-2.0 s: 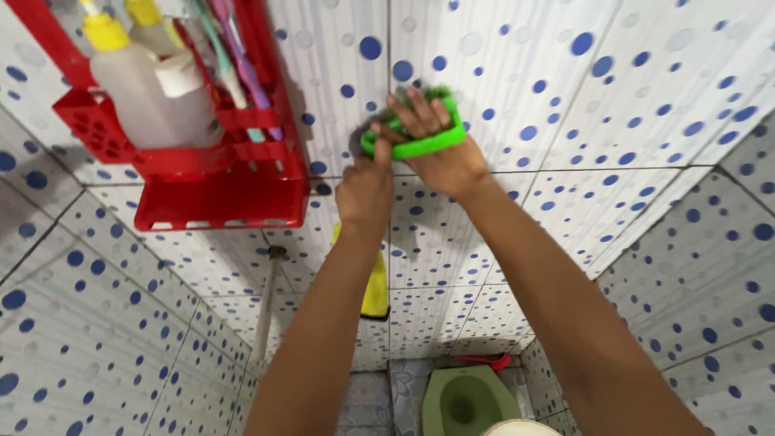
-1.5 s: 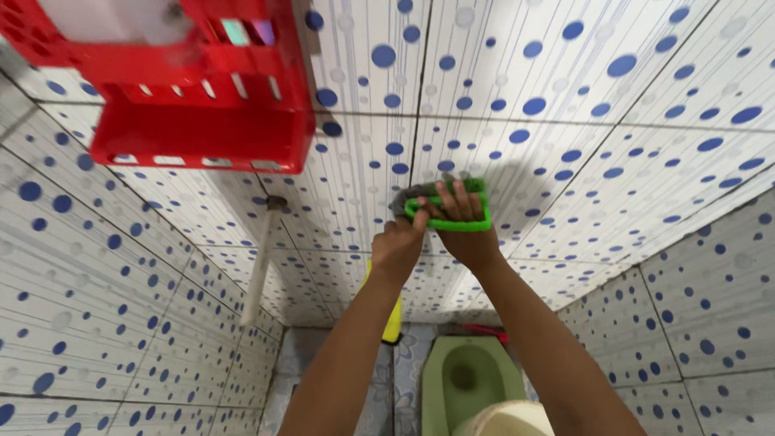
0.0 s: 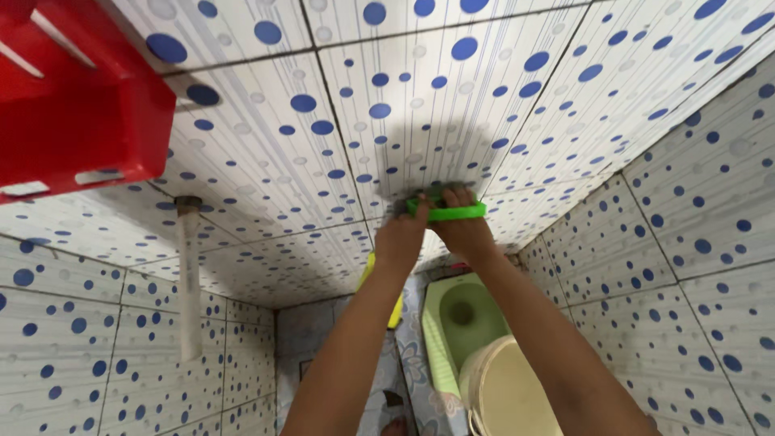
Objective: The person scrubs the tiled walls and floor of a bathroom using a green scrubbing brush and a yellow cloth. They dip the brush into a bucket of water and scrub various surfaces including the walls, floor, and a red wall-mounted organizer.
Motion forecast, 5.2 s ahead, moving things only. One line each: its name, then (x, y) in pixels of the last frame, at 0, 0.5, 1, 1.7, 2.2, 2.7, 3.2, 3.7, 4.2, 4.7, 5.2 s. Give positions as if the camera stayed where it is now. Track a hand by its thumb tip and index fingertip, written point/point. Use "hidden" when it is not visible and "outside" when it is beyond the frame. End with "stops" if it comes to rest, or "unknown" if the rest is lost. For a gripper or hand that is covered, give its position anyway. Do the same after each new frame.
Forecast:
green scrubbing brush: (446, 206) (417, 204) (362, 195) (299, 179) (367, 155) (461, 162) (609, 108) (714, 153) (759, 256) outside outside
yellow cloth: (385, 297) (373, 304) (297, 316) (292, 310) (333, 289) (394, 286) (496, 238) (571, 277) (587, 358) outside outside
left hand: (413, 223)/(423, 198) (387, 233)/(387, 199) (343, 230)/(329, 205) (282, 204)/(265, 185) (341, 182)/(331, 159) (425, 182)/(430, 159) (546, 133)/(562, 94) (647, 178)/(647, 153) (697, 280)/(684, 256) outside/(731, 421) outside
right hand: (427, 224)/(426, 196) (394, 211)/(388, 192) (351, 202)/(323, 191) (291, 191)/(270, 179) (357, 165)/(332, 151) (448, 170)/(435, 152) (571, 143)/(583, 102) (647, 199)/(668, 148) (714, 285)/(724, 242) outside outside

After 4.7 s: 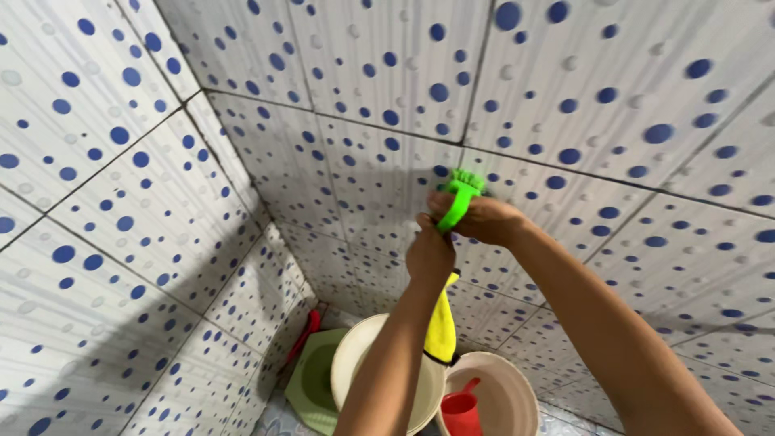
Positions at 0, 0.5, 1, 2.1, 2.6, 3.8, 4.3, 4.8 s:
green scrubbing brush: (459, 200) (493, 207) (597, 227) (709, 270) (747, 303) outside (699, 397) (635, 433)
yellow cloth: (441, 322) (477, 335) (578, 355) (642, 364) (649, 364) (701, 379) outside outside
left hand: (447, 229)/(429, 222) (481, 236)/(466, 231) (582, 258)/(560, 248) (659, 280)/(660, 269) (699, 316)/(698, 302) (762, 353)/(767, 338) (665, 406)/(661, 389) outside
right hand: (458, 214)/(438, 200) (492, 227)/(467, 215) (598, 241)/(567, 232) (707, 282)/(693, 260) (745, 320)/(736, 294) outside (699, 405)/(683, 383) outside/(620, 428)

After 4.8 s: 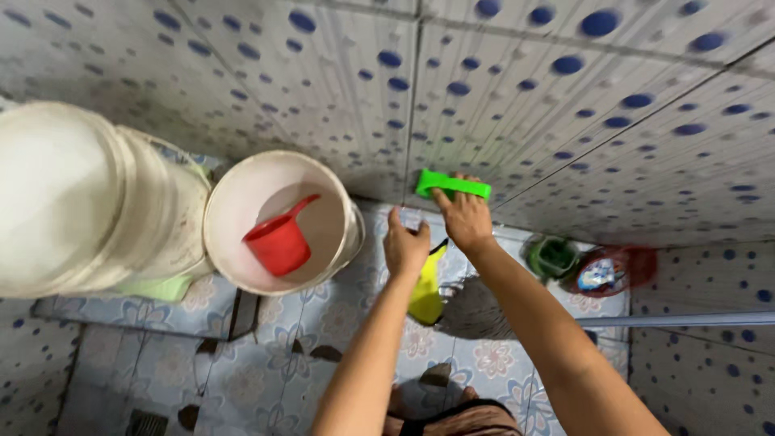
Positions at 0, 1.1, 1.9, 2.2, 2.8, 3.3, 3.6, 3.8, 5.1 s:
green scrubbing brush: (453, 187) (342, 269) (205, 336) (185, 330) (169, 285) (184, 256) (176, 253) stops
yellow cloth: (425, 288) (384, 343) (274, 366) (247, 354) (220, 317) (213, 299) (212, 298) (209, 299) (190, 297)
left hand: (429, 226)/(399, 208) (350, 309)/(314, 286) (234, 357)/(206, 359) (202, 345)/(193, 356) (190, 302)/(166, 308) (187, 270)/(178, 266) (176, 265)/(178, 265) stops
right hand: (449, 208)/(437, 185) (344, 297)/(324, 277) (228, 355)/(194, 355) (218, 334)/(187, 340) (194, 293)/(177, 292) (201, 267)/(181, 264) (192, 266)/(179, 261) (187, 268)/(173, 262) (187, 260)/(170, 259)

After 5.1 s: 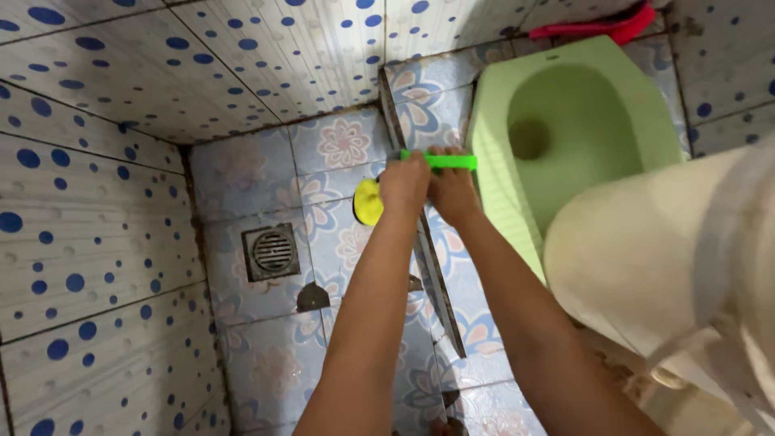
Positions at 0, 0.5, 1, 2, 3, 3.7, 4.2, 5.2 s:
green scrubbing brush: (440, 161) (404, 152) (396, 187) (395, 190) (399, 191) (391, 196) (397, 195) (385, 236)
yellow cloth: (368, 202) (340, 227) (346, 253) (354, 254) (396, 258) (394, 242) (365, 247) (350, 284)
left hand: (417, 168)/(414, 165) (383, 175)/(393, 146) (383, 216)/(381, 194) (384, 211)/(383, 190) (397, 225)/(391, 231) (399, 214)/(376, 185) (391, 210)/(386, 190) (379, 250)/(375, 232)
right hand: (427, 184)/(420, 161) (399, 168)/(395, 143) (402, 212)/(391, 199) (384, 229)/(386, 190) (386, 220)/(383, 194) (391, 220)/(388, 195) (382, 232)/(385, 192) (373, 267)/(373, 235)

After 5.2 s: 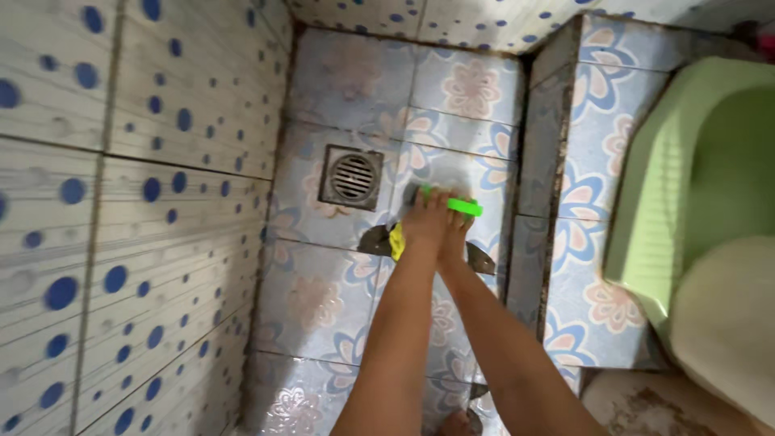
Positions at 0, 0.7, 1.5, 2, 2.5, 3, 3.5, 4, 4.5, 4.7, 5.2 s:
green scrubbing brush: (451, 202) (348, 222) (485, 253) (427, 232) (341, 201) (398, 227) (480, 261) (330, 266) (389, 275) (454, 274) (451, 264)
yellow cloth: (397, 240) (409, 258) (423, 280) (350, 281) (293, 277) (340, 284) (413, 281) (277, 324) (333, 323) (390, 307) (385, 289)
left hand: (442, 214)/(441, 194) (343, 243)/(332, 218) (474, 261)/(480, 237) (393, 255)/(389, 229) (328, 239)/(320, 209) (379, 252)/(379, 226) (459, 267)/(463, 248) (315, 284)/(309, 264) (371, 296)/(368, 271) (429, 286)/(432, 264) (424, 272)/(428, 249)
right hand: (422, 230)/(435, 197) (337, 264)/(335, 219) (450, 277)/(472, 243) (389, 259)/(406, 227) (334, 238)/(325, 209) (378, 263)/(381, 223) (440, 287)/(462, 249) (315, 308)/(313, 265) (371, 320)/(374, 277) (420, 307)/(431, 268) (414, 292)/(434, 255)

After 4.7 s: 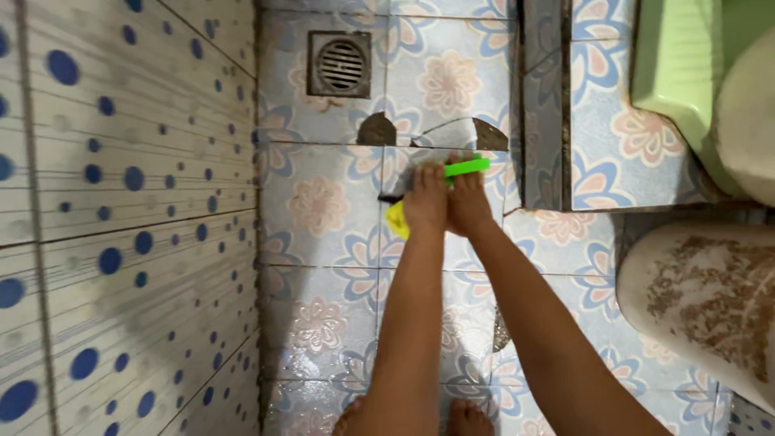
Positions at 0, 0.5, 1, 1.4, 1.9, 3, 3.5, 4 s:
green scrubbing brush: (459, 168) (454, 158) (301, 158) (359, 168) (489, 224) (354, 235) (520, 252) (546, 275)
yellow cloth: (397, 218) (389, 199) (255, 233) (307, 231) (415, 250) (296, 291) (439, 263) (474, 277)
left hand: (434, 189)/(435, 166) (428, 174)/(428, 148) (288, 182)/(275, 159) (342, 195)/(333, 164) (456, 234)/(462, 208) (335, 266)/(328, 236) (482, 259)/(496, 234) (511, 273)/(531, 255)
right hand: (428, 207)/(435, 161) (419, 193)/(436, 148) (293, 200)/(281, 156) (353, 217)/(343, 166) (452, 257)/(472, 211) (345, 283)/(340, 239) (482, 284)/(506, 241) (508, 293)/(534, 261)

